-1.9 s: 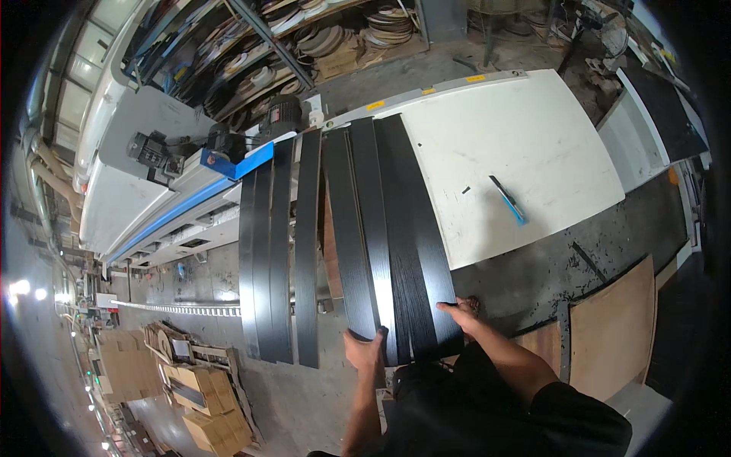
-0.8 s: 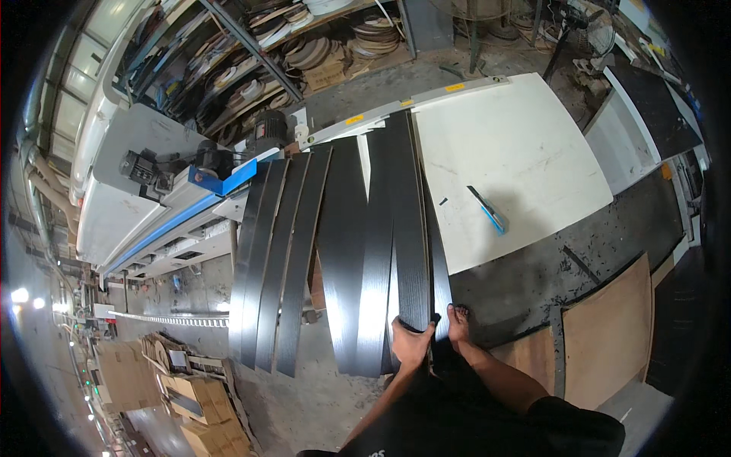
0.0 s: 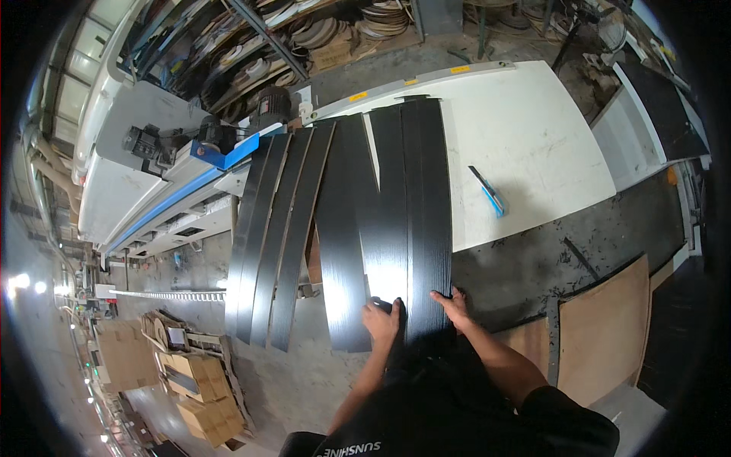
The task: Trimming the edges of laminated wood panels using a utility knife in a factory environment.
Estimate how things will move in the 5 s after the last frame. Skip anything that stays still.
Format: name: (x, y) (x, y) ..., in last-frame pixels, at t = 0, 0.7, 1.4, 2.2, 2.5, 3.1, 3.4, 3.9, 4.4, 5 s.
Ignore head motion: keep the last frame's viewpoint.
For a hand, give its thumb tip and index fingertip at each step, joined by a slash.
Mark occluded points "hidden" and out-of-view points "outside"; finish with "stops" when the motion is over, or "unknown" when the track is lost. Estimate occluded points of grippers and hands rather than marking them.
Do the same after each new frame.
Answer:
stack of black laminated panels: (413, 223) (418, 227) (413, 226) (406, 228) (425, 218) (427, 215) (428, 210) (431, 205) (439, 215) (439, 215)
stack of black laminated panels: (306, 234) (306, 234) (306, 234) (306, 234) (306, 234) (306, 234) (306, 234) (306, 234) (317, 241) (345, 237)
left hand: (396, 300)/(371, 300) (344, 295)/(348, 302) (399, 296)/(392, 307) (385, 304)/(373, 311) (419, 288)/(408, 303) (429, 228)/(407, 227) (430, 220)/(408, 224) (435, 305)/(430, 306) (298, 303)/(269, 298) (305, 306)/(302, 315)
right hand: (431, 294)/(440, 288) (437, 292)/(441, 288) (435, 292)/(442, 285) (436, 285)/(445, 281) (452, 237)/(463, 224) (444, 189)/(451, 186) (429, 189)/(436, 189) (448, 300)/(450, 295) (373, 302)/(386, 286) (360, 297)/(370, 295)

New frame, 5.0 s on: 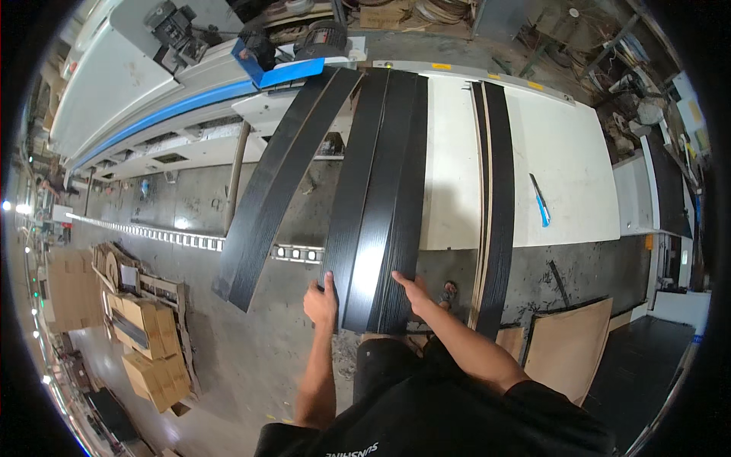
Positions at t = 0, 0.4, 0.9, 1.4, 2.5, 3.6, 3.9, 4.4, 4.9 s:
stack of black laminated panels: (377, 203) (385, 200) (389, 197) (400, 199) (462, 205) (457, 207) (463, 214) (481, 205) (479, 200)
left hand: (333, 273)/(320, 282) (355, 276)/(340, 281) (372, 281)/(354, 282) (393, 285)/(380, 280) (468, 279)/(460, 291) (471, 284)/(452, 282) (477, 284)/(454, 280) (503, 162)/(468, 162) (494, 239)/(463, 235)
right hand: (395, 273)/(398, 273) (390, 273)/(394, 273) (394, 272)/(397, 271) (389, 273)/(395, 271) (479, 294)/(491, 284) (481, 263)/(494, 242) (513, 176)/(509, 182) (501, 153)/(498, 155) (503, 226)/(490, 227)

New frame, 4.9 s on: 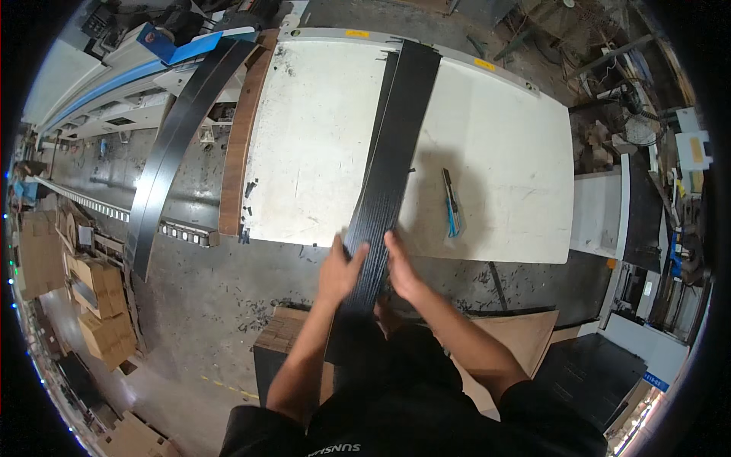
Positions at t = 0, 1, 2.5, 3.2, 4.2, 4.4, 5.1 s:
stack of black laminated panels: (386, 189) (392, 198) (565, 156) (535, 251) (541, 239) stops
left hand: (369, 243)/(341, 230) (381, 268)/(358, 254) (527, 139)/(525, 112) (482, 302)/(487, 271) (481, 309)/(459, 284) (483, 309)/(462, 281) (490, 305)/(466, 277)
right hand: (389, 228)/(385, 224) (387, 248)/(382, 243) (585, 235)/(598, 192) (572, 233)/(570, 209) (571, 208)/(569, 183) stops

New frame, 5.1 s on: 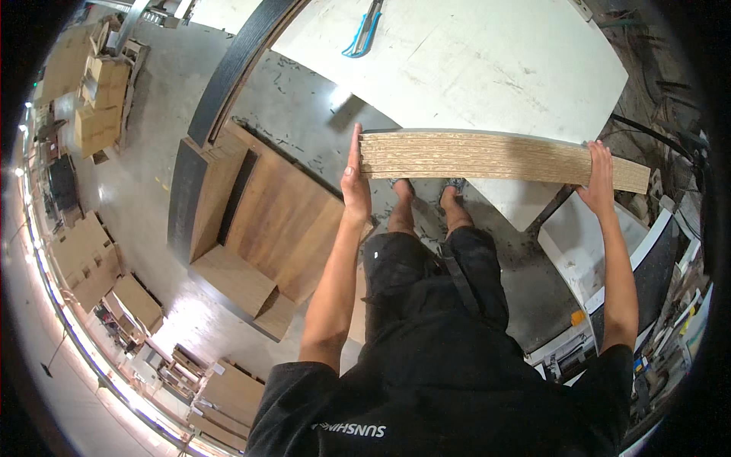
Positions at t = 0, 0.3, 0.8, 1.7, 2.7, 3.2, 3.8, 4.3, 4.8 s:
blue utility knife: (364, 29) (364, 29) (364, 29) (351, 149) (374, 140) (371, 152) (377, 133) (381, 125) (350, 165)
stack of black laminated panels: (497, 157) (500, 158) (515, 157) (514, 158) (511, 158) (511, 159) (515, 159) stops
left hand: (345, 167)/(356, 127) (349, 167)/(357, 127) (362, 167)/(376, 129) (342, 153)/(350, 144) (372, 155)/(366, 141) (360, 149)/(368, 140) (366, 143)/(364, 134) (379, 146)/(359, 137) (363, 172)/(353, 160)
right hand: (579, 180)/(590, 141) (524, 189)/(550, 128) (477, 176)/(483, 131) (438, 180)/(446, 124) (442, 176)/(438, 127) (443, 176)/(443, 124) (437, 181)/(443, 131) (436, 181)/(442, 135) (443, 178)/(448, 128)

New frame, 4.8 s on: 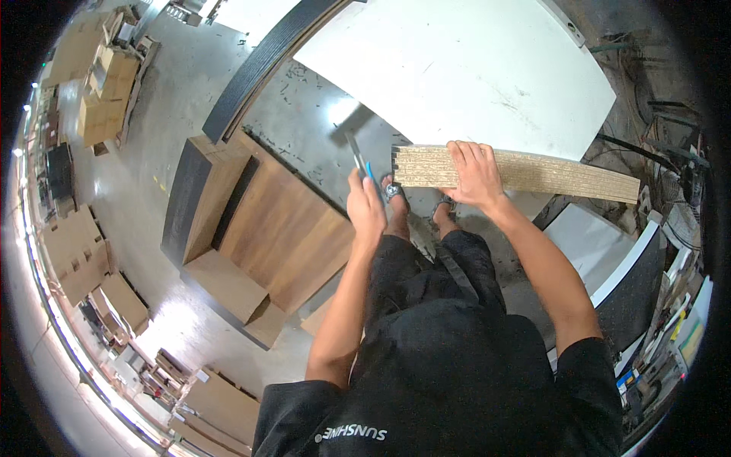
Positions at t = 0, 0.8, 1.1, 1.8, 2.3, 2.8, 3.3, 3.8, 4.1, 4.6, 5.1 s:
blue utility knife: (363, 169) (379, 199) (377, 196) (356, 142) (374, 174) (378, 168) (358, 130) (333, 166) (334, 191) (363, 127) (393, 66)
left hand: (371, 178)/(362, 167) (382, 211)/(381, 186) (379, 206)/(381, 181) (358, 148)/(356, 123) (379, 185)/(379, 160) (379, 179)/(379, 155) (362, 143)/(355, 125) (368, 158)/(388, 138) (367, 193)/(400, 179) (371, 186)/(395, 166) (421, 86)/(433, 65)

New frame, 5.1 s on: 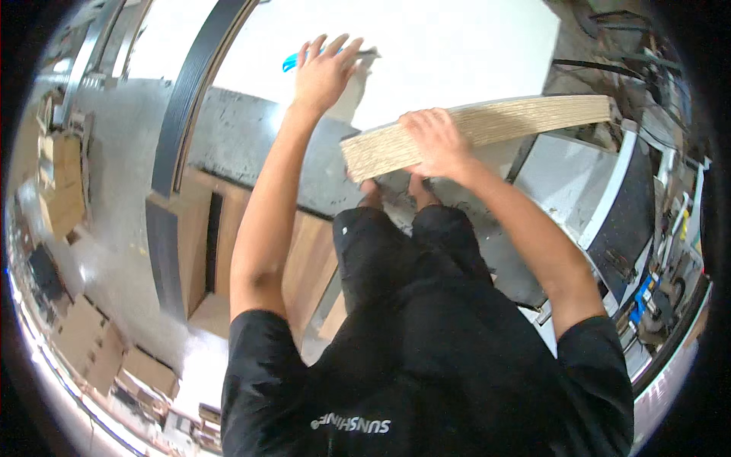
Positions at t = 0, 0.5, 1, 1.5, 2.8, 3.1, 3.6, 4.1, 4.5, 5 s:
blue utility knife: (320, 58) (335, 53) (335, 53) (335, 53) (335, 53) (335, 53) (287, 146) (326, 155) (328, 160) (329, 166)
stack of black laminated panels: (480, 123) (503, 123) (497, 127) (495, 141) (475, 123) (475, 119) (469, 120) stops
left hand: (356, 70)/(362, 44) (358, 181)/(339, 139) (346, 191)/(317, 150) (343, 194)/(327, 174) (345, 183)/(327, 142) (313, 99)/(308, 66) (282, 142)/(287, 138) (314, 144)/(322, 134) (314, 150)/(324, 138) (313, 153)/(326, 141)
right hand: (410, 164)/(407, 119) (405, 167)/(416, 115) (575, 131)/(555, 100) (579, 121)/(562, 113) (443, 155)/(445, 84) (427, 158)/(415, 110) (425, 156)/(410, 107) (428, 154)/(415, 109) stops

